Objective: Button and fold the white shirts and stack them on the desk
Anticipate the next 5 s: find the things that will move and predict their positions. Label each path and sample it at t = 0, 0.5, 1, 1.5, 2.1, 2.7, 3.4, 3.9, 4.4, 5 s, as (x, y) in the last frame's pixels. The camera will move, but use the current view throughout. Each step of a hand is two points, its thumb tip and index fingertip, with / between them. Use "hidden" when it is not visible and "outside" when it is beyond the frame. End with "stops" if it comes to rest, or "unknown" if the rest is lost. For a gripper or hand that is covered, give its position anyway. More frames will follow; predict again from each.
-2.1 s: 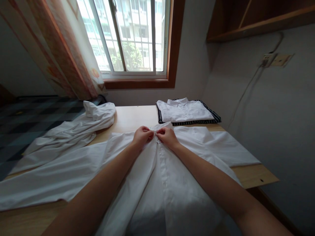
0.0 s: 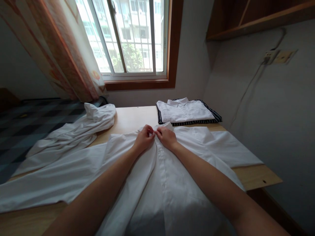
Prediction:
white long-sleeved button-up shirt: (159, 180) (160, 181) (160, 181) (159, 181) (159, 180) (159, 179) (158, 167) stops
left hand: (154, 135)/(153, 132) (150, 140)/(151, 137) (147, 132)/(149, 133) (149, 132)/(148, 135) (140, 131)/(139, 130) (141, 131)/(136, 136) (139, 118)/(138, 121) (137, 126)/(135, 121) (151, 138)/(153, 137) (152, 140)/(154, 138)
right hand: (155, 131)/(156, 134) (160, 135)/(160, 135) (160, 137)/(156, 136) (168, 129)/(163, 130) (170, 127)/(171, 126) (170, 127)/(174, 130) (173, 112)/(172, 114) (167, 121)/(166, 114) (159, 138)/(157, 138) (156, 144)/(158, 139)

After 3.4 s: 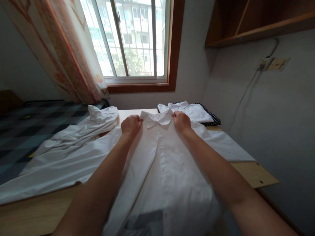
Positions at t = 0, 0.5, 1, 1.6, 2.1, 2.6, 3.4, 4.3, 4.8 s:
left hand: (142, 120)/(140, 123) (139, 128)/(138, 123) (152, 140)/(154, 138) (154, 142)/(156, 139) (157, 141)/(156, 140) (157, 141)/(155, 141) (157, 140)/(155, 142) (155, 140)/(154, 144) (156, 138)/(155, 144)
right hand: (174, 115)/(173, 117) (168, 123)/(167, 116) (161, 139)/(159, 140) (158, 145)/(160, 141) (160, 140)/(160, 141) (159, 142)/(159, 141) stops

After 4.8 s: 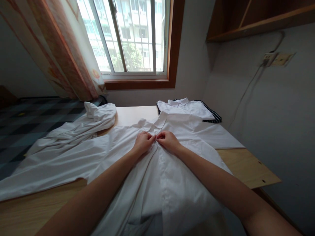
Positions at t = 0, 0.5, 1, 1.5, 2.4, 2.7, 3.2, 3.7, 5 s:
left hand: (155, 136)/(154, 142) (153, 137)/(153, 141) (153, 136)/(154, 140) (154, 136)/(154, 140) (149, 135)/(154, 130) (154, 140)/(158, 134) (154, 140)/(155, 133) (153, 138)/(155, 133) (153, 137)/(155, 130)
right hand: (157, 140)/(156, 140) (157, 140)/(156, 140) (157, 135)/(157, 138) (157, 135)/(157, 139) (163, 131)/(161, 133) (162, 136)/(162, 128) (162, 144)/(161, 135) (162, 139)/(160, 137) (160, 139)/(154, 138)

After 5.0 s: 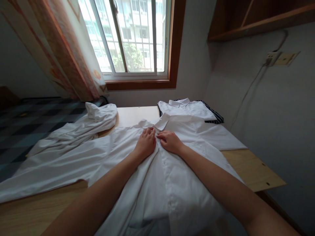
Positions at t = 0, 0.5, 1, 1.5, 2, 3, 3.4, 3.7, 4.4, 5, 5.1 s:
white long-sleeved button-up shirt: (160, 166) (160, 167) (160, 166) (160, 166) (160, 168) (161, 168) (160, 168) (160, 168) (160, 166) (157, 153) (157, 153)
left hand: (154, 138)/(156, 130) (158, 137)/(158, 131) (158, 138)/(158, 132) (153, 132)/(155, 128) (148, 130)/(147, 123) (137, 124)/(137, 118) (120, 126)/(117, 132) (118, 128)/(112, 129) (131, 128)/(129, 128) (119, 104)/(119, 104) (122, 107)/(122, 107)
right hand: (161, 140)/(155, 139) (166, 137)/(159, 137) (164, 135)/(165, 128) (174, 129)/(175, 123) (170, 126)/(167, 117) (160, 127)/(165, 118) (160, 127)/(165, 118) unknown

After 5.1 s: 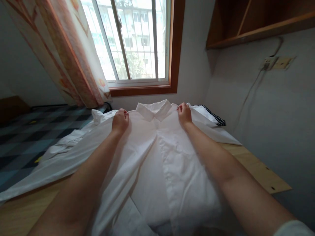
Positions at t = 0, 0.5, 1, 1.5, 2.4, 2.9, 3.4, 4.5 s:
left hand: (127, 114)/(127, 113) (145, 135)/(146, 135) (131, 175)/(143, 171) (138, 170)/(131, 173) (158, 182)/(152, 186) (154, 150)/(155, 155) (157, 152)/(158, 145) (157, 151)/(160, 152)
right hand: (180, 108)/(177, 107) (158, 141)/(153, 139) (157, 146)/(156, 148) (161, 143)/(159, 146) (163, 143)/(161, 142) (157, 149)/(160, 143) (162, 148)/(162, 149) (163, 155)/(161, 156)

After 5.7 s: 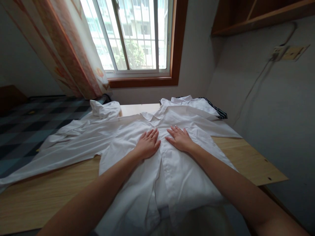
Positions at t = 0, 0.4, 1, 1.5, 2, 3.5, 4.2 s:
left hand: (160, 141)/(160, 133) (161, 141)/(156, 130) (159, 132)/(157, 124) (153, 130)/(148, 123) (145, 134)/(146, 135) (158, 148)/(158, 146) (158, 146)/(158, 147)
right hand: (165, 138)/(166, 130) (171, 133)/(175, 127) (165, 130)/(161, 125) (174, 122)/(177, 116) (173, 126)/(171, 123) (159, 145)/(160, 148) (161, 145)/(161, 147)

